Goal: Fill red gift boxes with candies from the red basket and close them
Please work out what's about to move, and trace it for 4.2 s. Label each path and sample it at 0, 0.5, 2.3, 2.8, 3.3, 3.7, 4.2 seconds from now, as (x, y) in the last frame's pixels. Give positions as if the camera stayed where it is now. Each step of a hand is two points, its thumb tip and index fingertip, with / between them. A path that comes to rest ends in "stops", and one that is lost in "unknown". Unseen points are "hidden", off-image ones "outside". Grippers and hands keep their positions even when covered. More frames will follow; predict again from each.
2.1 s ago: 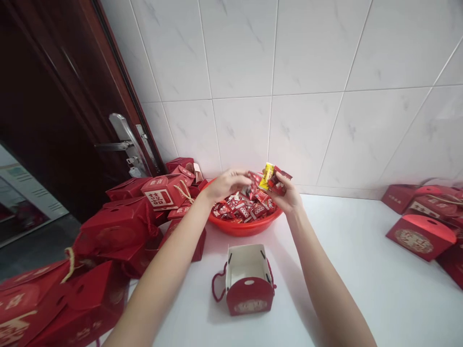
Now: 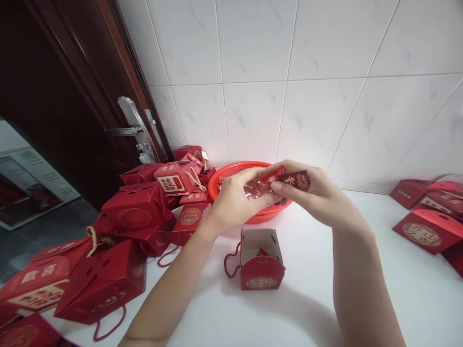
red gift box with cord handles: (261, 262) (261, 262) (266, 248) (272, 264) (271, 262) (272, 261) (272, 278)
yellow wrapped candy: hidden hidden (264, 254) (268, 277) (265, 273) hidden hidden
handful of red wrapped candies: (278, 182) (273, 184) (263, 230) (268, 263) (268, 260) (264, 257) (279, 275)
left hand: (285, 194)/(281, 173) (275, 193)/(279, 171) (241, 233)/(255, 232) unknown
right hand: (269, 183)/(264, 183) (268, 184)/(268, 180) (268, 223)/(266, 224) (274, 247)/(257, 244) (279, 243)/(266, 241) (292, 247)/(293, 257) (302, 265)/(297, 280)

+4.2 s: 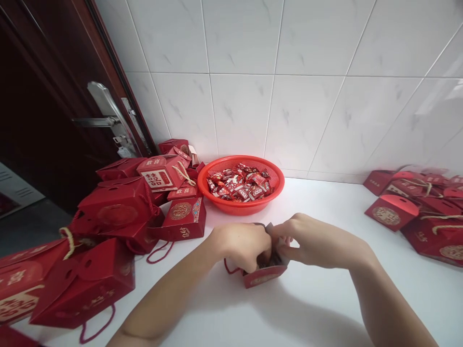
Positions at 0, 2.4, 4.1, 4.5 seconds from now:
red gift box with cord handles: (263, 262) (263, 245) (264, 240) (264, 241)
handful of red wrapped candies: (269, 258) (262, 241) (263, 236) hidden
left hand: (251, 269)/(259, 275) (245, 246)/(255, 245) (258, 232)/(260, 229) (254, 239)/(275, 231)
right hand: (290, 247)/(286, 260) (288, 237)/(287, 248) (278, 236)/(273, 234) (279, 242)/(266, 235)

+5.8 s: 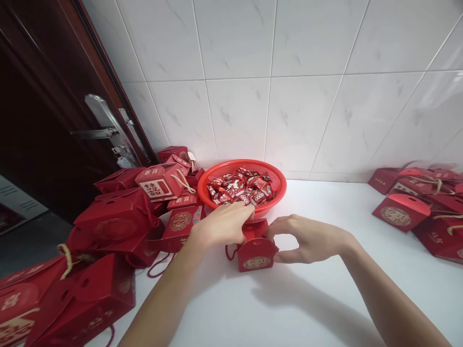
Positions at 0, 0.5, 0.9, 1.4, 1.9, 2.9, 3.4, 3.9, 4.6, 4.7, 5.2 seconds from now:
red gift box with cord handles: (256, 248) (258, 249) (259, 250) (261, 250) (262, 250) (263, 251) (265, 236) (273, 237) (274, 244) (273, 249) (273, 248)
right hand: (276, 258)/(272, 253) (268, 240)/(276, 235) (268, 248)/(259, 222) (270, 252)/(260, 218) (271, 250)/(264, 221) (277, 216)/(272, 208) (286, 202)/(277, 189) (286, 218)/(272, 196) (287, 215)/(266, 190) (287, 216)/(266, 187) (276, 213)/(271, 201)

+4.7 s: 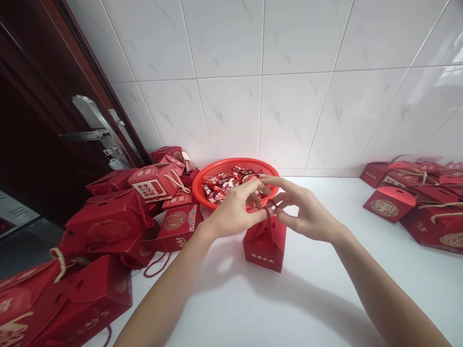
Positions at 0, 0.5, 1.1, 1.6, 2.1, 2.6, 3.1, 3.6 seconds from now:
red gift box with cord handles: (265, 243) (265, 242) (265, 243) (265, 242) (263, 244) (280, 228) (287, 233) (286, 240)
left hand: (271, 212)/(270, 200) (269, 209)/(273, 206) (267, 208)/(268, 209) (265, 214)/(267, 214) (270, 210)/(273, 198) (291, 219)/(277, 191) (286, 232)/(278, 224) (289, 238)/(282, 229)
right hand: (279, 211)/(257, 183) (268, 209)/(263, 197) (271, 221)/(274, 223) (271, 227)/(269, 229) (266, 218)/(273, 211) (275, 192)/(286, 195) (277, 214)/(283, 208) (283, 215)/(292, 215)

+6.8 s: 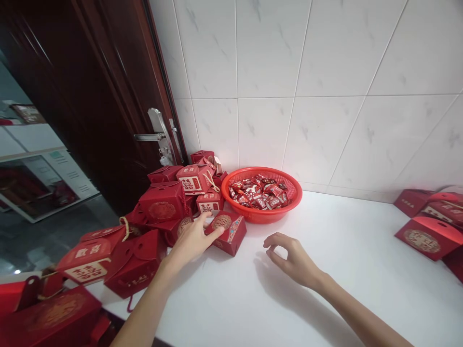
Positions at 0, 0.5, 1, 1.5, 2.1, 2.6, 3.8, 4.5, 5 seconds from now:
red gift box with gold emblem: (226, 231) (270, 263) (269, 242) (267, 244) (265, 258) (270, 252) (266, 245) stops
bunch of red wrapped candies: hidden hidden hidden hidden hidden hidden (274, 194) (271, 190) (266, 176)
left hand: (220, 227)/(212, 216) (265, 272)/(269, 229) (265, 242)/(276, 246) (269, 261)/(272, 235) (267, 285)/(269, 227) (275, 268)/(275, 229) (266, 212)/(264, 204) (264, 208)/(269, 203) (273, 183)/(268, 179)
right hand: (270, 250)/(265, 251) (264, 218)/(263, 214) (284, 226)/(285, 230) (287, 242)/(286, 234) (284, 262)/(271, 231) (284, 241)/(275, 222) (275, 179)/(275, 180) (276, 180)/(276, 181) (270, 182)/(271, 182)

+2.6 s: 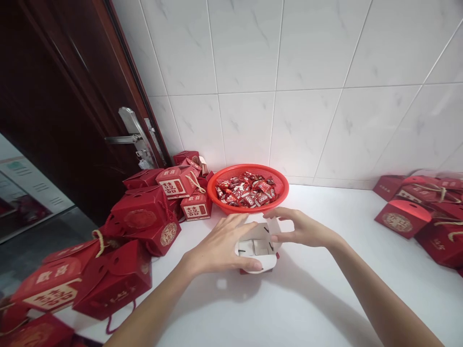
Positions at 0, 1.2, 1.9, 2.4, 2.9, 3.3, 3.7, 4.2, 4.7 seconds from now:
bunch of red wrapped candies: hidden (261, 191) (258, 187) (252, 174) (257, 176) (255, 178) (248, 168) (253, 170) (254, 171)
left hand: (263, 267)/(262, 227) (254, 210)/(253, 202) (252, 207)/(257, 201) (260, 180)/(255, 177) (258, 167)/(252, 176) (261, 182)/(256, 181) (256, 171)/(252, 169) (258, 172)/(256, 171) (258, 178)/(258, 172)
right hand: (270, 239)/(261, 220) (261, 176)/(261, 177) (262, 177)/(262, 178) (256, 180)/(257, 180) (260, 179)/(261, 178) (261, 179)/(263, 177) (264, 180)/(264, 176) (258, 173)/(261, 177) (259, 172)/(263, 177)

